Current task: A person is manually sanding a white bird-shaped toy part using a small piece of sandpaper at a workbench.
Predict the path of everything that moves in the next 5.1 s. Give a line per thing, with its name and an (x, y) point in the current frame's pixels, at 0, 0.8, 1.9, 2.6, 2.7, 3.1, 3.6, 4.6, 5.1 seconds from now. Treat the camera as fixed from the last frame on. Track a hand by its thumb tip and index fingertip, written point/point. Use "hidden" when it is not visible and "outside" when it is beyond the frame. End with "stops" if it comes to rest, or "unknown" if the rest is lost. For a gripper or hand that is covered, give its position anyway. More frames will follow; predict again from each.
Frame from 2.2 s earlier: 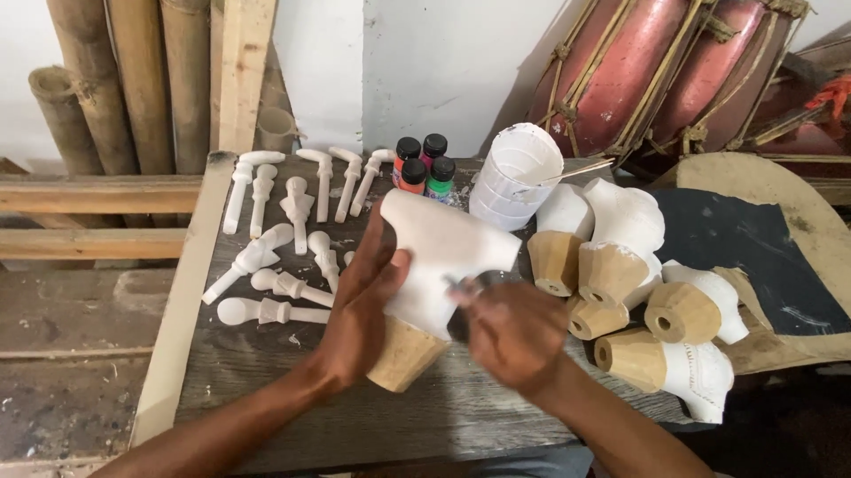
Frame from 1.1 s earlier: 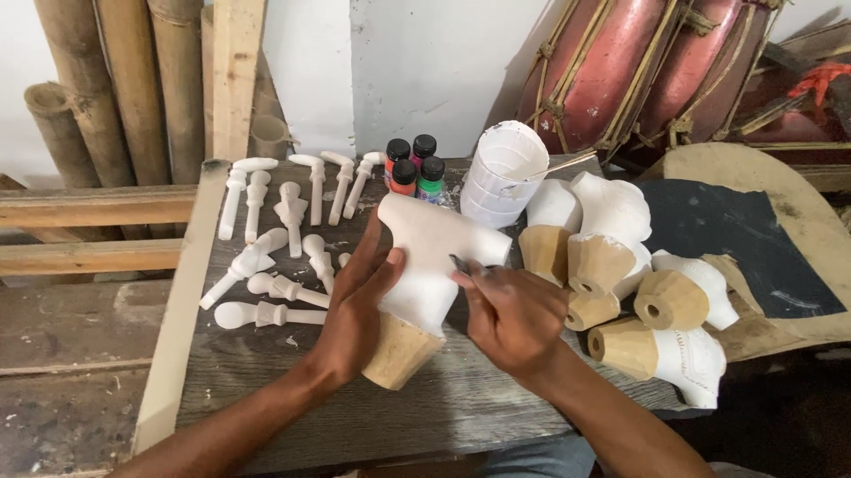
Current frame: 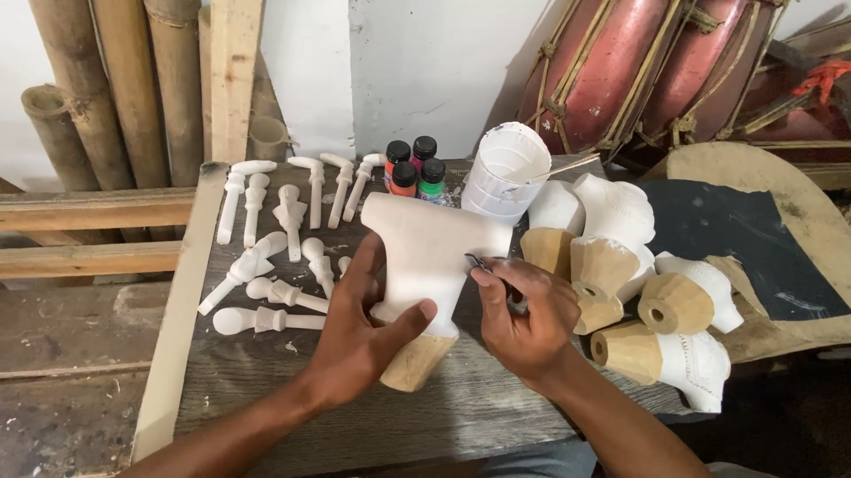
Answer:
small folded piece of sandpaper: (477, 263) (473, 249) (440, 273) (457, 247) (439, 281) (440, 275) (445, 279) (415, 295) (465, 241)
left hand: (433, 301)/(400, 220) (397, 273)/(371, 231) (406, 267)/(394, 220) (397, 264)/(394, 220) (395, 262)/(392, 220) (386, 265)/(386, 225) (394, 268)/(392, 225) (396, 260)/(391, 222) (398, 272)/(406, 218)
right hand: (478, 273)/(495, 268) (472, 258)/(481, 258) (440, 285)/(451, 283) (460, 259)/(466, 260) (437, 287)/(435, 292) (441, 282)/(437, 290) (444, 286)/(437, 293) (424, 299)/(426, 303) (466, 249)/(478, 251)

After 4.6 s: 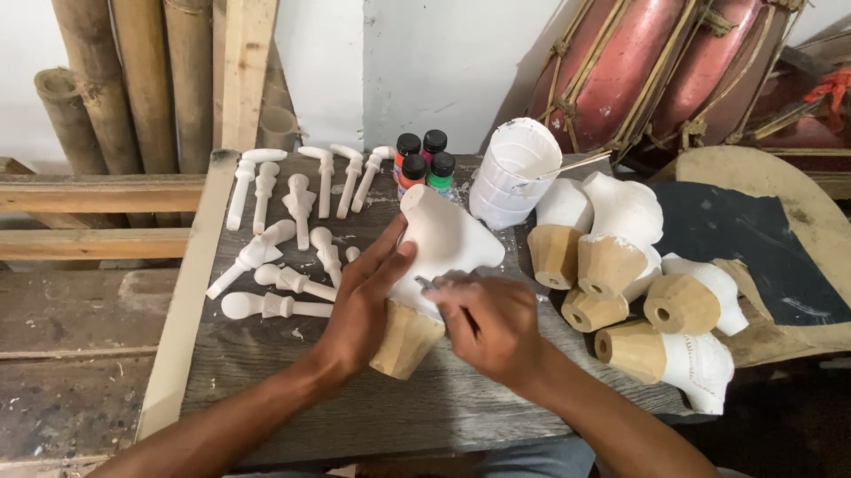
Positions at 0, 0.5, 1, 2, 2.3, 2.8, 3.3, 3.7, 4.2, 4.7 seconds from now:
white-painted wooden toy body: (428, 268) (432, 273) (432, 281) (431, 319) (435, 321) (430, 321) (435, 318) (434, 317) (428, 312) (426, 310)
small folded piece of sandpaper: (427, 284) (478, 232) (487, 248) (454, 306) (466, 277) (458, 290) (473, 268) (477, 265) (460, 293) (472, 276)
left hand: (412, 247)/(405, 212) (415, 257)/(420, 208) (412, 248)/(423, 208) (430, 277)/(456, 253) (431, 276)/(460, 257) (431, 273)/(459, 258) (435, 269)/(464, 256) (424, 262)/(469, 269) (417, 257)/(465, 243) (419, 260)/(454, 227)
right hand: (436, 288)/(437, 293) (479, 239)/(491, 243) (487, 258)/(502, 258) (465, 309)/(469, 309) (493, 290)/(475, 286) (474, 298)/(467, 289) (500, 279)/(481, 273) (494, 274)/(486, 277) (474, 306)/(468, 304) (474, 284)/(488, 291)

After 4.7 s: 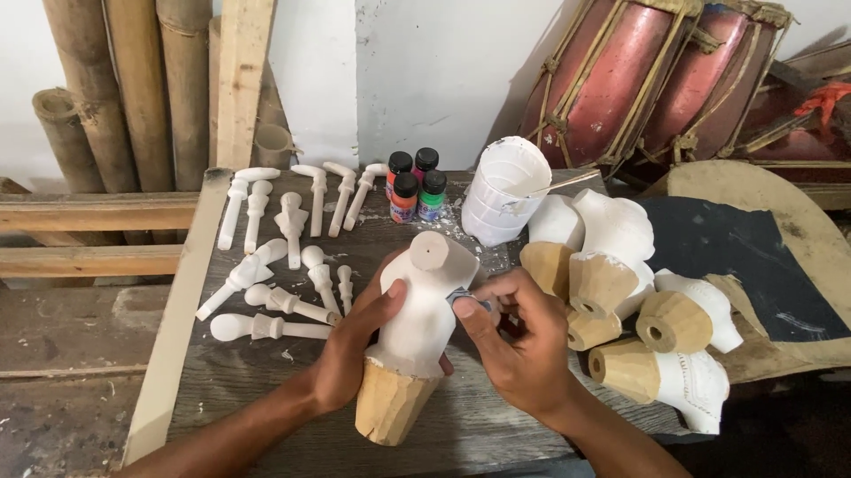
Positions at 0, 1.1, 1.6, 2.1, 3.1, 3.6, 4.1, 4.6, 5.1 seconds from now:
white-painted wooden toy body: (412, 332) (405, 313) (414, 328) (420, 338) (419, 338) (420, 341) (418, 339) (414, 333) (409, 328)
small folded piece of sandpaper: (459, 297) (465, 282) (445, 303) (464, 293) (456, 281) (456, 297) (449, 307) (450, 296) (436, 317)
left hand: (403, 283)/(441, 248) (387, 274)/(407, 226) (404, 286)/(425, 247) (411, 296)/(436, 264) (411, 292)/(438, 269) (416, 291)/(440, 269) (415, 289)/(440, 265) (410, 288)/(427, 255) (403, 285)/(427, 258)
right hand: (460, 306)/(475, 312) (470, 293)/(468, 289) (448, 308)/(452, 297) (467, 300)/(481, 292) (458, 293)/(465, 284) (462, 307)/(456, 304) (451, 315)/(451, 309) (456, 301)/(453, 296) (442, 318)/(434, 325)

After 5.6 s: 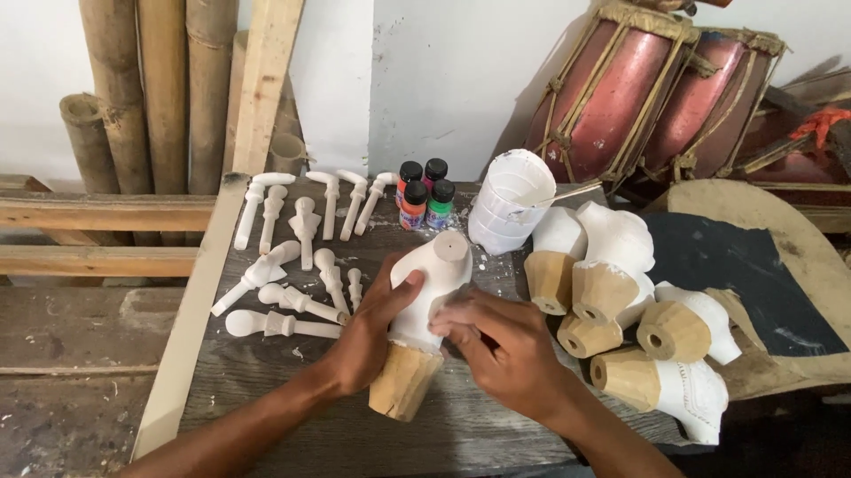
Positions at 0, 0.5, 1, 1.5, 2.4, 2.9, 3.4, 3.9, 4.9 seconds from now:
white-painted wooden toy body: (419, 320) (427, 327) (428, 330) (434, 338) (430, 319) (430, 330) (430, 330) (424, 326) (423, 322)
small folded piece of sandpaper: (436, 327) (464, 304) (481, 286) (492, 281) (493, 287) (478, 290) (474, 286) (453, 297) (451, 301)
left hand: (416, 276)/(435, 267) (414, 272)/(442, 262) (425, 279)/(465, 273) (440, 299)/(464, 276) (456, 329)/(442, 274) (441, 297)/(448, 269) (435, 287)/(452, 273) (424, 282)/(394, 266) (424, 285)/(440, 266)
right hand: (435, 327)/(434, 323) (470, 314)/(464, 308) (491, 288)/(488, 278) (499, 288)/(494, 276) (488, 297)/(490, 277) (474, 302)/(487, 301) (471, 296)/(485, 301) (458, 308)/(464, 310) (463, 305)/(457, 306)

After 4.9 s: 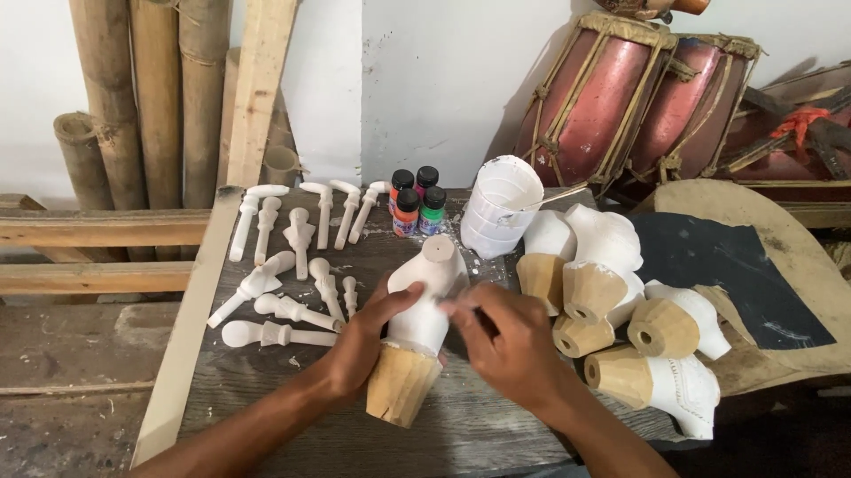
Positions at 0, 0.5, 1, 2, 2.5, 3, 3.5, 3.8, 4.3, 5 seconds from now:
small folded piece of sandpaper: (443, 304) (450, 285) (445, 282) (424, 330) (430, 313) (430, 298) (442, 282) (417, 329) (437, 289) (447, 298)
left hand: (415, 289)/(432, 271) (421, 282)/(434, 279) (410, 276)/(440, 306) (412, 276)/(391, 266) (404, 270)/(438, 285) (401, 278)/(429, 298) (409, 281)/(442, 301) (408, 277)/(438, 313) stops
right hand: (455, 308)/(449, 309) (454, 287)/(463, 301) (470, 288)/(451, 280) (440, 331)/(423, 327) (440, 320)/(428, 320) (449, 301)/(442, 306) (456, 291)/(451, 287) (436, 335)/(425, 325) (455, 303)/(450, 305) (464, 299)/(456, 314)

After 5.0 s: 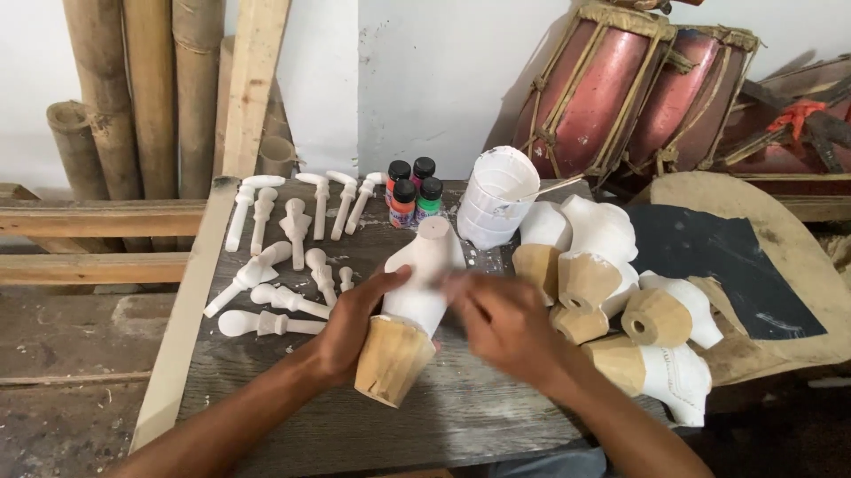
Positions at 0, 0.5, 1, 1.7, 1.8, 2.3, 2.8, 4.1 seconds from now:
small folded piece of sandpaper: (440, 284) (427, 288) (456, 282) (452, 279) (450, 277) (422, 301) (443, 284) (452, 290)
left hand: (406, 268)/(434, 296) (390, 265)/(407, 257) (399, 273)/(427, 244) (404, 279)/(431, 248) (405, 278)/(427, 245) (391, 275)/(417, 258) (403, 275)/(416, 239) (415, 291)/(442, 279)
right hand: (457, 285)/(448, 300) (463, 295)/(424, 285) (465, 297)/(466, 294) (462, 293)/(465, 284) (457, 289)/(462, 282) (433, 307)/(438, 315) (456, 297)/(462, 299) (456, 304)/(466, 300)

